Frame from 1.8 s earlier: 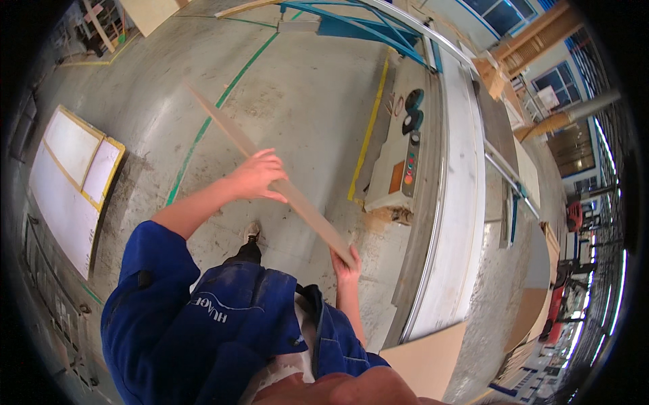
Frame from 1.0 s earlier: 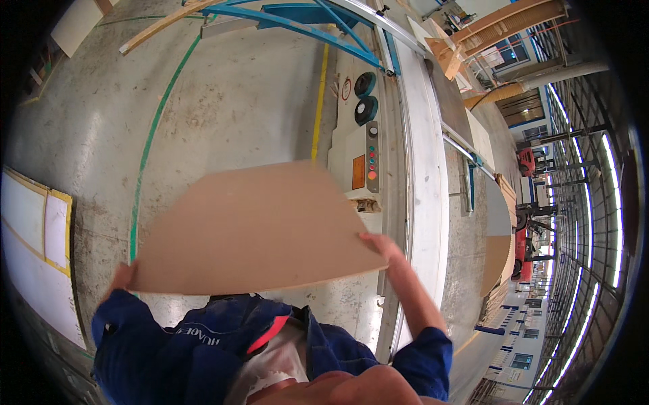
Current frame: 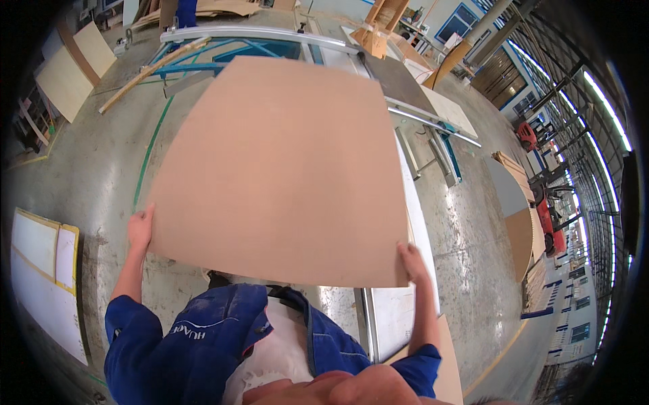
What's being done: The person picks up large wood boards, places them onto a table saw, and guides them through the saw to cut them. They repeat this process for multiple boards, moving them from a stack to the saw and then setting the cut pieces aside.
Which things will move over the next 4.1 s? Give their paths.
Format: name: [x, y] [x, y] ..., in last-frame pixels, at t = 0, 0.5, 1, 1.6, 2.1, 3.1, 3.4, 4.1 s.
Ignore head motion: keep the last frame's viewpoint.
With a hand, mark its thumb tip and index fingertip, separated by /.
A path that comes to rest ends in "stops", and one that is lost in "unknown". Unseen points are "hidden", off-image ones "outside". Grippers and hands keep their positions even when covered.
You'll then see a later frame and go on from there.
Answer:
large brown fibreboard sheet: [284, 167] [323, 162] [340, 128] [346, 139] [349, 136] [357, 144] [359, 119] [357, 103]
silver sliding saw carriage with blue frame and fence: [414, 218] [414, 218] [390, 235] [382, 226] [382, 236] [400, 245] [400, 245] [380, 189]
left hand: [152, 206]/[148, 221] [202, 195]/[192, 204] [266, 177]/[258, 181] [283, 181]/[269, 189] [279, 189]/[265, 196] [296, 247]/[279, 216] [310, 202]/[295, 171] [314, 173]/[300, 145]
right hand: [399, 243]/[397, 246] [407, 235]/[407, 243] [425, 225]/[429, 231] [416, 225]/[424, 231] [414, 230]/[422, 235] [350, 242]/[356, 213] [355, 201]/[360, 176] [357, 171]/[361, 148]

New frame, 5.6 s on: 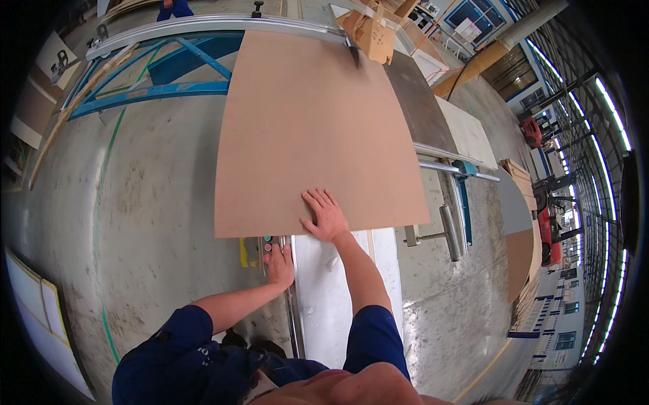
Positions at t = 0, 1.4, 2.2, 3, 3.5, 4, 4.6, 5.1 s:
large brown fibreboard sheet: hidden hidden [303, 37] [293, 26] [290, 25] [287, 32] [288, 57] [286, 83]
silver sliding saw carriage with blue frame and fence: [340, 273] [327, 159] [314, 113] [322, 101] [321, 112] [325, 131] [331, 193] [344, 244]
left hand: [287, 247]/[281, 250] [277, 125]/[272, 135] [276, 90]/[273, 98] [256, 74]/[254, 78] [244, 63]/[242, 70] [237, 83]/[229, 95] [225, 120]/[221, 134] [225, 182]/[215, 195]

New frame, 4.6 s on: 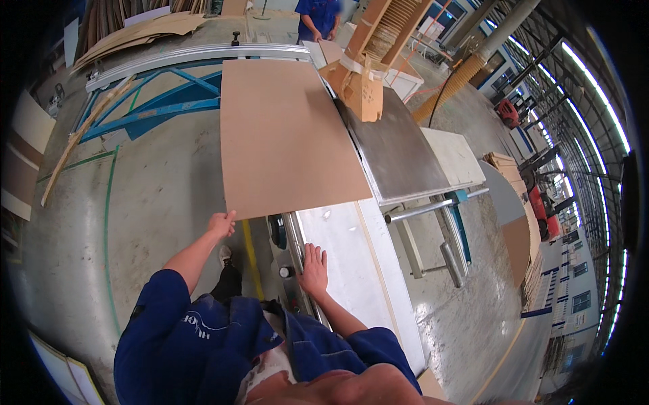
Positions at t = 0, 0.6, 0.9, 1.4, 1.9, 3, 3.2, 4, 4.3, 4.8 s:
large brown fibreboard sheet: [284, 132] [291, 172] [292, 210] [313, 248] [323, 276] [367, 262] [371, 262] [372, 260] [365, 246] [356, 216]
silver sliding saw carriage with blue frame and fence: [350, 268] [366, 308] [378, 346] [384, 366] [377, 367] [398, 368] [398, 368] [383, 367] [378, 361] [370, 337]
left hand: [235, 211]/[233, 225] [254, 278]/[247, 290] [267, 318]/[262, 318] [262, 307]/[241, 291] [266, 313]/[242, 297] [341, 314]/[329, 296] [341, 310]/[332, 294] [332, 296]/[325, 281] [326, 295]/[300, 282] [337, 338]/[309, 319]
right hand: [301, 272]/[310, 245] [320, 328]/[333, 306] [326, 360]/[347, 337] [339, 398]/[352, 378] [354, 404]/[356, 395] [368, 358]/[372, 344] [365, 359]/[368, 346] [350, 354]/[352, 337] [345, 337]/[346, 319] [334, 298]/[336, 277]

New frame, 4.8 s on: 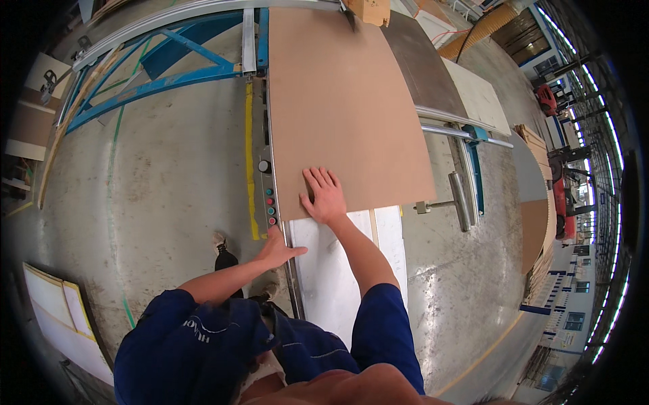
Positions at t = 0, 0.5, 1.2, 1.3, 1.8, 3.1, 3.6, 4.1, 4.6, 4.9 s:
large brown fibreboard sheet: [343, 106] [331, 69] [317, 34] [316, 31] [311, 12] outside outside [302, 6] [300, 19] [298, 35]
silver sliding saw carriage with blue frame and fence: [345, 258] [338, 214] [326, 155] [325, 149] [318, 109] [314, 71] [320, 83] [323, 108] [332, 141] [336, 163]
left hand: [303, 249]/[277, 222] [300, 208]/[279, 190] [295, 139]/[277, 131] [294, 134]/[276, 125] [285, 97]/[273, 95] [279, 38]/[270, 40] [276, 40]/[273, 46] [276, 47]/[273, 53] [272, 81]/[271, 86] [254, 116]/[252, 123]
right hand: [305, 194]/[309, 169] [301, 147]/[305, 124] [297, 92]/[299, 73] [296, 87]/[299, 69] [289, 59]/[293, 45] [272, 60]/[287, 47] [272, 83]/[278, 67] [273, 92]/[279, 75] [273, 142]/[278, 118] [281, 183]/[288, 152]

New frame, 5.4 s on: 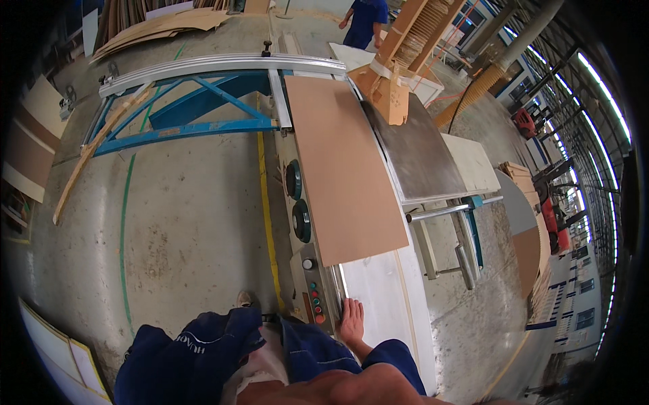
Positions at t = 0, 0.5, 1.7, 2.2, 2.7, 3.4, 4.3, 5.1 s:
large brown fibreboard sheet: [343, 162] [343, 162] [376, 252] [405, 245] [413, 238] [414, 226] [411, 205] [399, 204]
silver sliding saw carriage with blue frame and fence: [380, 289] [383, 318] [402, 365] [360, 297] [361, 281] [360, 280] [360, 286] [359, 286]
left hand: [163, 332]/[156, 330] [242, 263]/[243, 267] [342, 266]/[331, 253] [372, 259]/[363, 242] [378, 254]/[372, 234] [375, 237]/[371, 219] [342, 258]/[321, 259] [330, 259]/[323, 264]
right hand: [339, 320]/[348, 299] [340, 351]/[347, 337] [352, 354]/[363, 339] [380, 340]/[390, 326] [387, 334]/[396, 321] [386, 319]/[390, 305] [380, 271]/[385, 256] [371, 254]/[376, 241]

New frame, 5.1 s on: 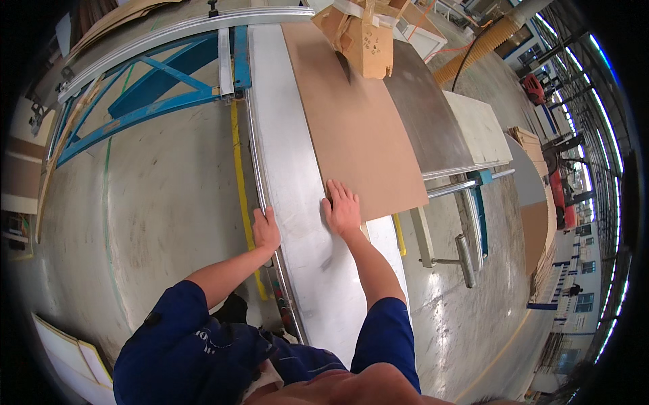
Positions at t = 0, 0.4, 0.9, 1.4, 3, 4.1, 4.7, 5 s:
large brown fibreboard sheet: [355, 127] [334, 141] [331, 150] [335, 142] [312, 98] stops
narrow brown fibreboard panel: hidden [390, 386] [390, 386] [390, 386] [390, 386] outside outside outside
silver sliding saw carriage with blue frame and fence: [319, 248] [312, 252] [313, 254] [322, 252] outside stops
left hand: [269, 209]/[266, 217] [269, 203]/[267, 209] [269, 197]/[267, 203] [264, 193]/[262, 196] [271, 249]/[265, 257] [303, 395]/outside outside outside
right hand: [326, 201]/[332, 182] [323, 195]/[328, 178] [321, 190]/[326, 174] [316, 185]/[321, 169] outside outside outside outside

